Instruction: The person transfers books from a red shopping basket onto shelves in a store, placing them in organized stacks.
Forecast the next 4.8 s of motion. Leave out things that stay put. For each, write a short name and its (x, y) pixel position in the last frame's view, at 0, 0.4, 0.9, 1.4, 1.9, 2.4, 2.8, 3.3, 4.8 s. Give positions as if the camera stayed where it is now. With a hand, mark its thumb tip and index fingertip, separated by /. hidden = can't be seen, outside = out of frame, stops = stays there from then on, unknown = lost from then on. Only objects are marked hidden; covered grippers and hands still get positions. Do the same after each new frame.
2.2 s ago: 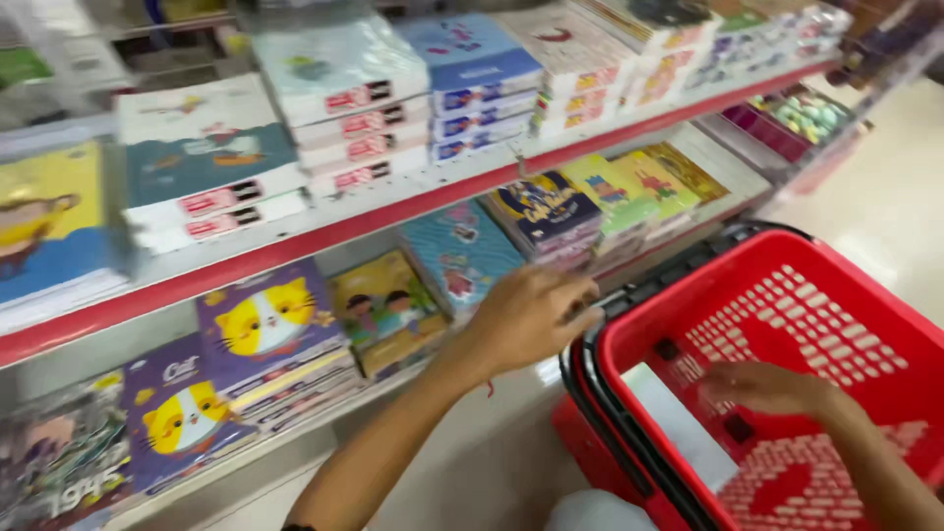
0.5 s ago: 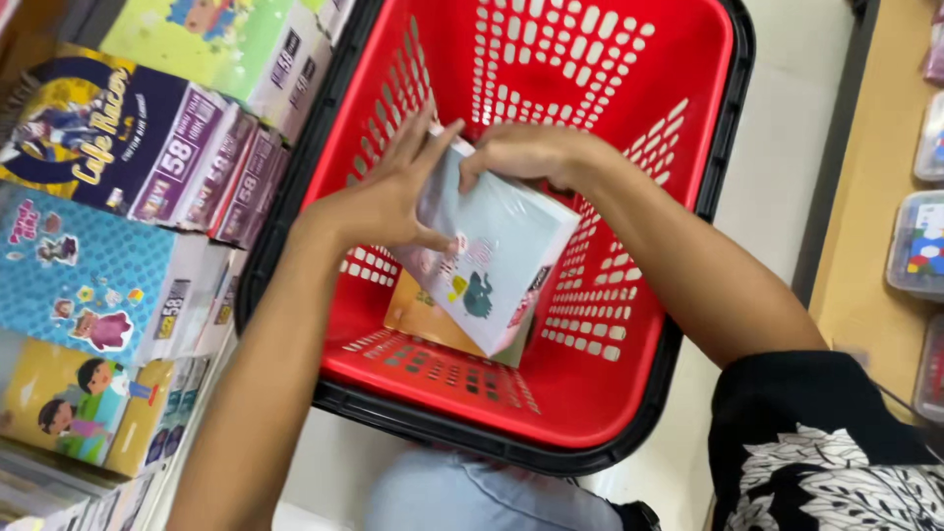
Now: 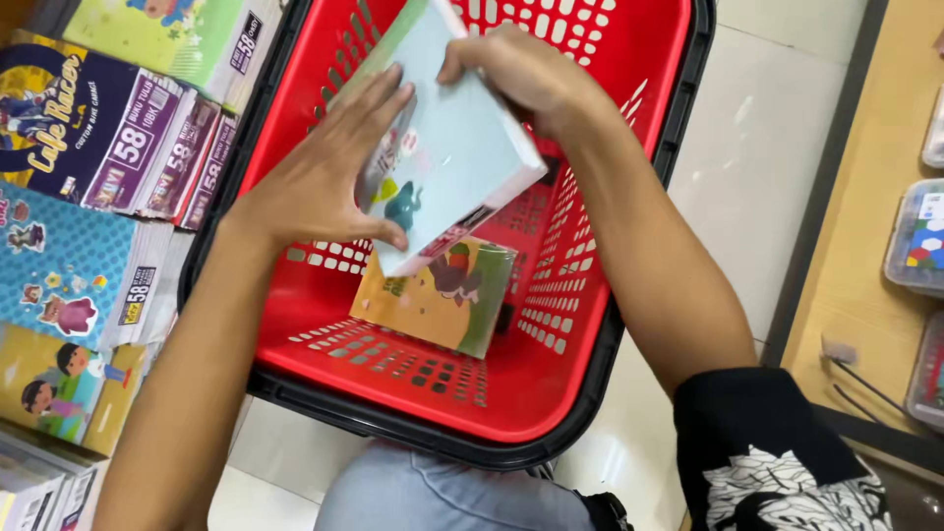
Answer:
light blue animal notebook pack: (443, 140) (450, 35) (251, 132) outside outside outside outside outside outside
left hand: (410, 249)/(410, 85) (419, 241)/(391, 79) (127, 255)/(117, 260) outside outside outside outside outside outside
right hand: (439, 76)/(448, 84) outside (351, 59)/(358, 57) outside unknown

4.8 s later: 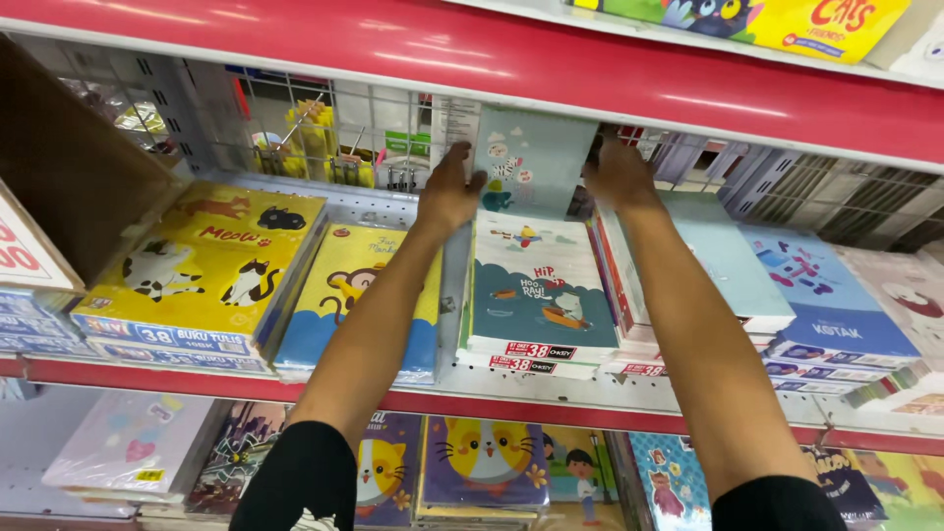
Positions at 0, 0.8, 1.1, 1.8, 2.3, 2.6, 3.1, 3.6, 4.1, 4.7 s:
yellow rabbit notebook pack: outside outside outside outside outside outside outside outside (702, 497) (497, 147)
left hand: (482, 174)/(470, 147) outside outside outside outside outside outside outside (594, 453)/(560, 392) (450, 174)/(435, 139)
right hand: (589, 164)/(604, 141) outside outside outside outside outside outside outside (753, 427)/(708, 398) (532, 153)/(533, 131)

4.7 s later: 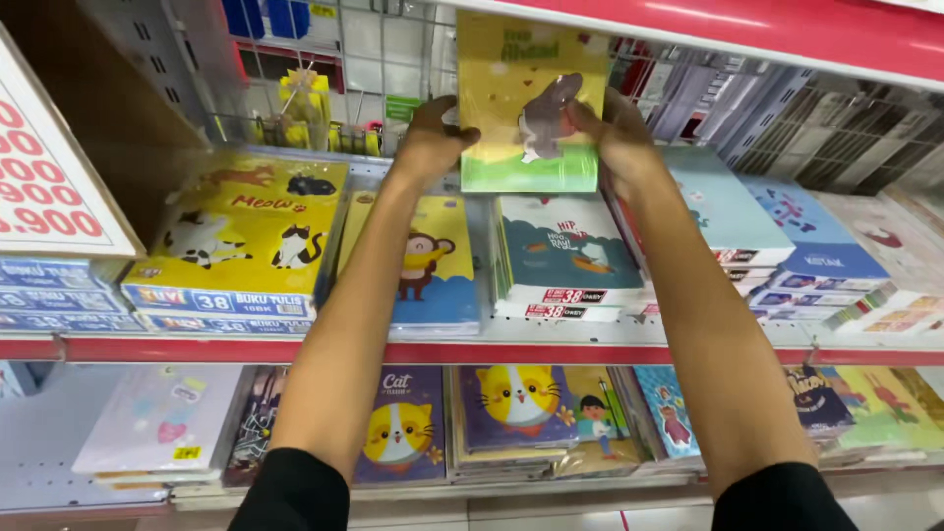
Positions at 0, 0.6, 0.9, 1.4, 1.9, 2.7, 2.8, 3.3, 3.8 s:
yellow rabbit notebook pack: (531, 103) (533, 119) (531, 121) (536, 115) (538, 128) stops
left hand: (479, 134)/(458, 100) (485, 150)/(472, 117) (479, 162)/(470, 124) (477, 156)/(475, 124) (489, 128)/(473, 130) outside outside outside outside
right hand: (566, 108)/(564, 87) (563, 133)/(575, 103) (556, 139)/(580, 113) (544, 143)/(597, 74) (572, 92)/(563, 83) outside outside outside outside

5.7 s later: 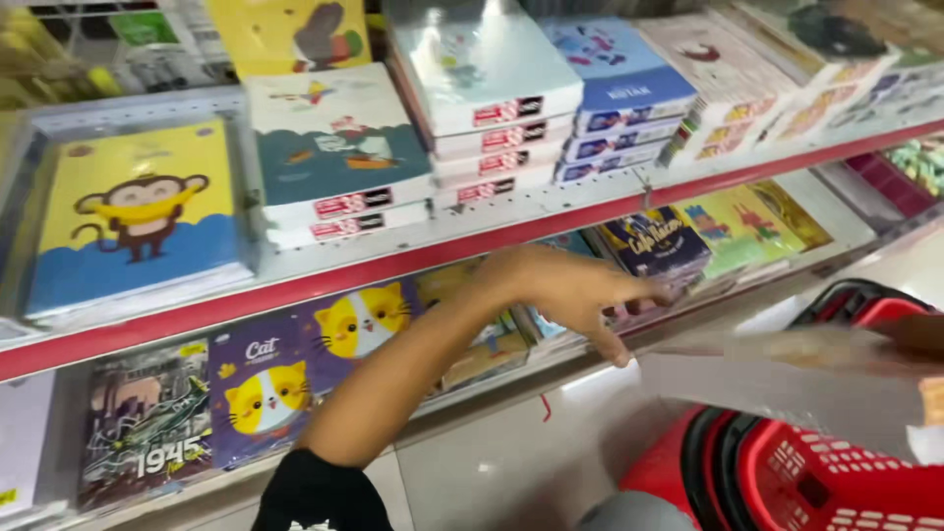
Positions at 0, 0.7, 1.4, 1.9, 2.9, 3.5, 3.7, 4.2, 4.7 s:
orange bear notebook pack: hidden (287, 62) (319, 87) (303, 120) (330, 103) stops
left hand: (620, 365)/(668, 293) (240, 120)/(260, 58) (228, 72)/(249, 116) (228, 86)/(235, 111) (361, 104)/(353, 96) (818, 478)/(817, 469) (823, 497)/(816, 497) (758, 490)/(719, 486) (782, 510)/(749, 498)

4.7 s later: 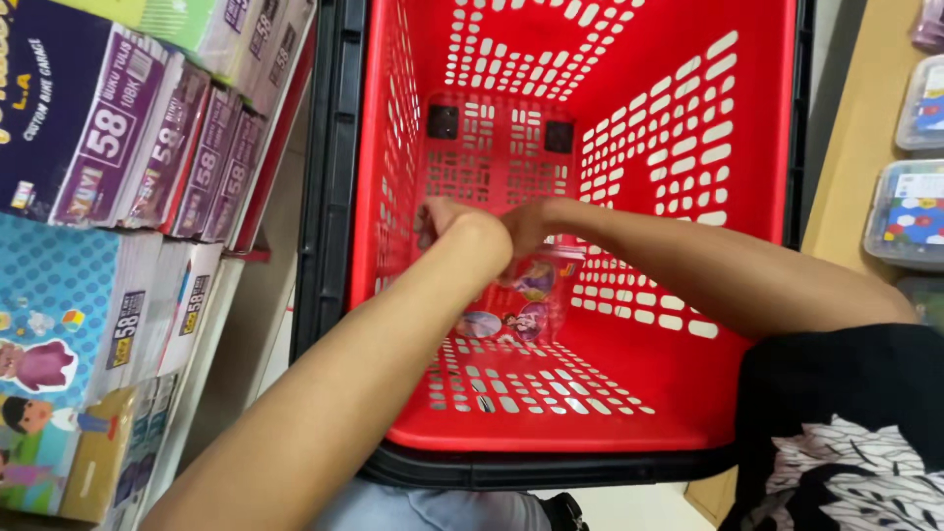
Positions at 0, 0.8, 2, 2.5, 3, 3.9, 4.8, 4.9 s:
red princess notebook pack: (509, 295) (588, 230) hidden hidden hidden hidden hidden hidden
left hand: (491, 255)/(468, 261) (430, 356)/(465, 199) unknown
right hand: (504, 286)/(484, 246) (632, 145)/(600, 158) outside unknown

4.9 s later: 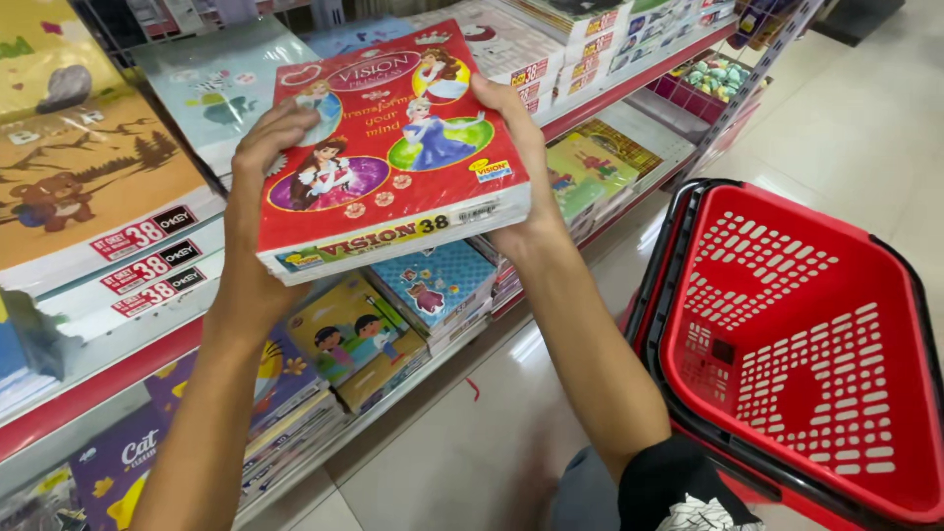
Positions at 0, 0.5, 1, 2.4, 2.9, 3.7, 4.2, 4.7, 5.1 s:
red princess notebook pack: (388, 145) (322, 142) (337, 137) (381, 117) (378, 120) (442, 98) (549, 164) (642, 235) (690, 223)
left hand: (367, 239)/(298, 132) (315, 205)/(227, 113) (321, 189)/(245, 116) (357, 197)/(301, 81) (357, 198)/(276, 80) (344, 188)/(315, 77) (504, 197)/(481, 161) (604, 248)/(586, 223) (657, 232)/(643, 218)
right hand: (472, 91)/(454, 115) (432, 89)/(407, 114) (438, 83)/(409, 108) (465, 90)/(432, 114) (451, 100)/(415, 121) (515, 92)/(482, 87) (610, 165)/(586, 166) (686, 388)/(683, 316) (665, 409)/(683, 366)

